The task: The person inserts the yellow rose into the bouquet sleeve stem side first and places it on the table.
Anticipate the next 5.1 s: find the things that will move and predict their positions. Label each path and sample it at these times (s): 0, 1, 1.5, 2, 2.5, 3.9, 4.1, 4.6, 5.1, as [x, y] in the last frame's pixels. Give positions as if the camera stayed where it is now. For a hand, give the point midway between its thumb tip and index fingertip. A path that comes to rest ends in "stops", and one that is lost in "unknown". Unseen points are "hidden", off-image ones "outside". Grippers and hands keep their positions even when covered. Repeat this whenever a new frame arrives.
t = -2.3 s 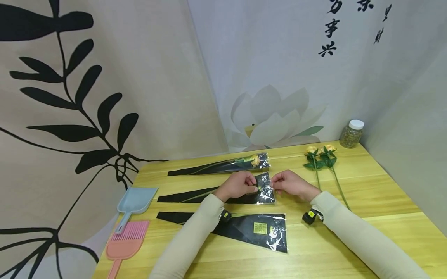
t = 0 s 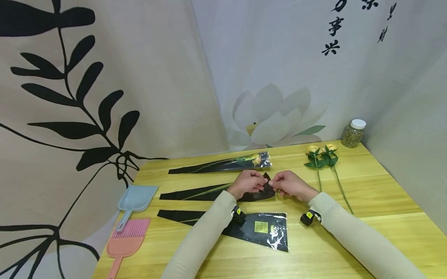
yellow rose: [318, 167] [318, 167] [318, 167] [318, 167] [318, 169] [299, 155] [296, 153] stops
right hand: [266, 184] [283, 179] [302, 173] [315, 174] [313, 183] [290, 166] [285, 163] [284, 159] [280, 163]

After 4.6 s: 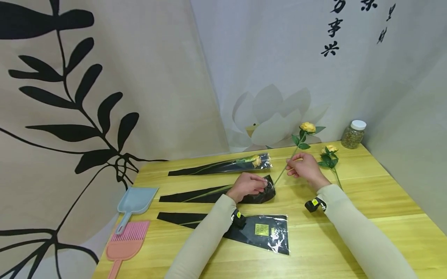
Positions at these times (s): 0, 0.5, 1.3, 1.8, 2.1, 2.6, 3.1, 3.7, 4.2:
yellow rose: [295, 152] [293, 154] [298, 156] [293, 158] [291, 160] [290, 159] [293, 159] [294, 161] [288, 165]
left hand: [264, 183] [262, 182] [262, 177] [263, 173] [265, 171] stops
right hand: [284, 160] [280, 165] [283, 163] [279, 165] [275, 168] [276, 167] [281, 163] [280, 165] [276, 169]

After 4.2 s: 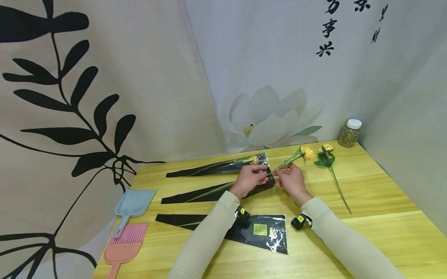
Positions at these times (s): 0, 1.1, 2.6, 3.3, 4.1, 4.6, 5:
yellow rose: [286, 165] [283, 166] [279, 165] [276, 169] [274, 167] stops
right hand: [273, 168] [276, 167] [280, 163] [273, 170] [272, 168] [271, 170] [268, 171]

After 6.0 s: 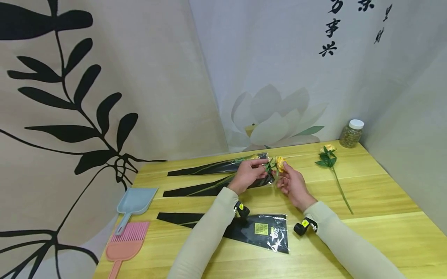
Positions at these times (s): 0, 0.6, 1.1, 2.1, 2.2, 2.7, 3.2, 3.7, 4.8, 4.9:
yellow rose: [270, 167] [268, 170] [267, 170] [267, 174] [267, 174] [265, 179] [261, 185] [261, 186] [250, 185] [249, 184]
left hand: [263, 164] [262, 165] [264, 165] [266, 166] [266, 166] [266, 167] [268, 170] [268, 170] [245, 179] [243, 182]
right hand: [275, 166] [277, 168] [273, 167] [268, 170] [268, 171] [265, 174] [265, 177] [267, 176] stops

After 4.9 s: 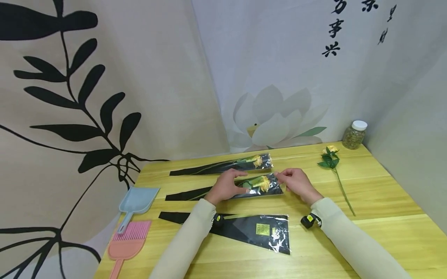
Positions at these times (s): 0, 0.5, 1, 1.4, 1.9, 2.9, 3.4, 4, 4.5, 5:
left hand: [245, 182] [242, 185] [239, 185] [237, 194] [233, 215] [240, 221] [240, 220] [241, 217] [258, 212] [273, 213]
right hand: [271, 176] [272, 174] [273, 175] [279, 179] [279, 194] [275, 213] [284, 217] [285, 214] [282, 213] [281, 212]

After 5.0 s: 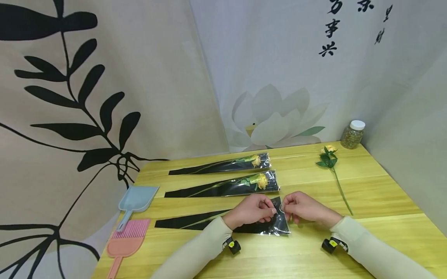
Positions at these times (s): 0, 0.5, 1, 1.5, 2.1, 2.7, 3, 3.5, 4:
right hand: [278, 211] [274, 211] [272, 211] [277, 210] [283, 201] [306, 174] [317, 167] [328, 165] [327, 175]

